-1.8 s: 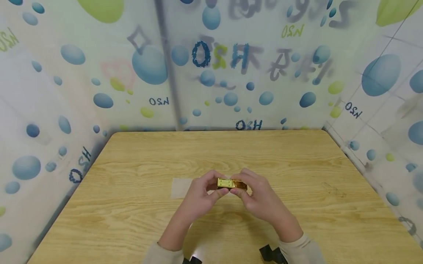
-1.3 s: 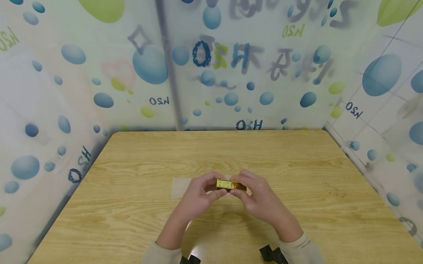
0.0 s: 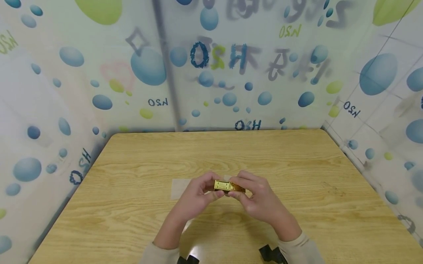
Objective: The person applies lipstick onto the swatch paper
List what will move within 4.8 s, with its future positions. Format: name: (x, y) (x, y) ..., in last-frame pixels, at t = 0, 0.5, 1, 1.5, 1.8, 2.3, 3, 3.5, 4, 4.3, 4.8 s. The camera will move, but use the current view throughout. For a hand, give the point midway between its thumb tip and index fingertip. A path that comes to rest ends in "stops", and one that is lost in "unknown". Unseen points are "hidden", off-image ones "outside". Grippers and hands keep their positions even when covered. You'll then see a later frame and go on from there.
gold lipstick tube with red tip: (238, 188) (238, 186) (238, 186) (238, 187) (239, 187) (239, 184) (239, 178) (242, 173) (247, 168) (257, 161) (259, 156)
black and gold lipstick cap: (221, 186) (221, 184) (221, 184) (222, 185) (222, 185) (217, 182) (213, 178) (205, 172) (186, 163) (170, 161) (157, 171)
left hand: (222, 189) (222, 188) (222, 188) (223, 188) (223, 188) (218, 185) (214, 180) (205, 175) (185, 166) (168, 163) (157, 177)
right hand: (223, 191) (224, 190) (224, 189) (225, 189) (225, 189) (230, 187) (230, 181) (234, 175) (239, 172) (250, 165) (252, 159)

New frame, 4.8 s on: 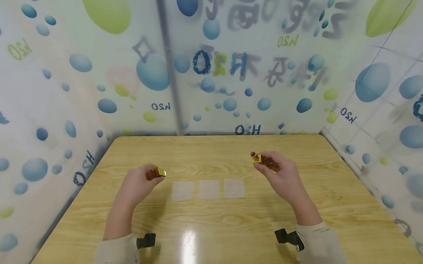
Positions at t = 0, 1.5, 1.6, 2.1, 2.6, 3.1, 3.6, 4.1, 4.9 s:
gold lipstick tube with red tip: (258, 158) (257, 162) (257, 162) (256, 163) (253, 166) (253, 166) (253, 166) (245, 168) (228, 179)
black and gold lipstick cap: (159, 172) (161, 188) stops
left hand: (159, 178) (158, 194) (159, 193) (161, 192) (164, 192) (161, 192) (155, 187) (176, 174) (226, 178)
right hand: (252, 161) (252, 166) (251, 166) (250, 167) (247, 169) (247, 169) (248, 169) (239, 172) (221, 184)

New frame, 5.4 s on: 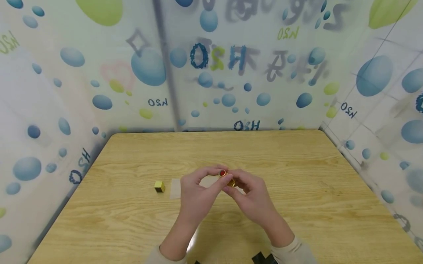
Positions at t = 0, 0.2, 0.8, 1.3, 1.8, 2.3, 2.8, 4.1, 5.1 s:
gold lipstick tube with red tip: (227, 177) (226, 177) (227, 178) (226, 180) (227, 182) (229, 184) (229, 182) (227, 165) (239, 161)
left hand: (226, 176) (228, 177) (228, 179) (228, 180) (228, 183) (231, 183) (231, 179) (225, 164) (220, 168)
right hand: (218, 183) (218, 184) (221, 184) (221, 186) (222, 188) (226, 191) (226, 187) (223, 169) (234, 164)

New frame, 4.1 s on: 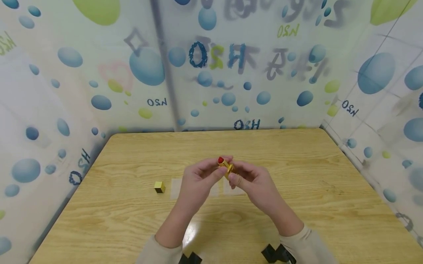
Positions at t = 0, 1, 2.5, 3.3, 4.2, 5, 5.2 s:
gold lipstick tube with red tip: (227, 166) (239, 161) (228, 166) (242, 160) (239, 170) (235, 170) (234, 170)
left hand: (224, 164) (220, 169) (228, 161) (221, 176) (223, 187) stops
right hand: (223, 170) (234, 164) (221, 170) (238, 161) (234, 172) (229, 173) (228, 173)

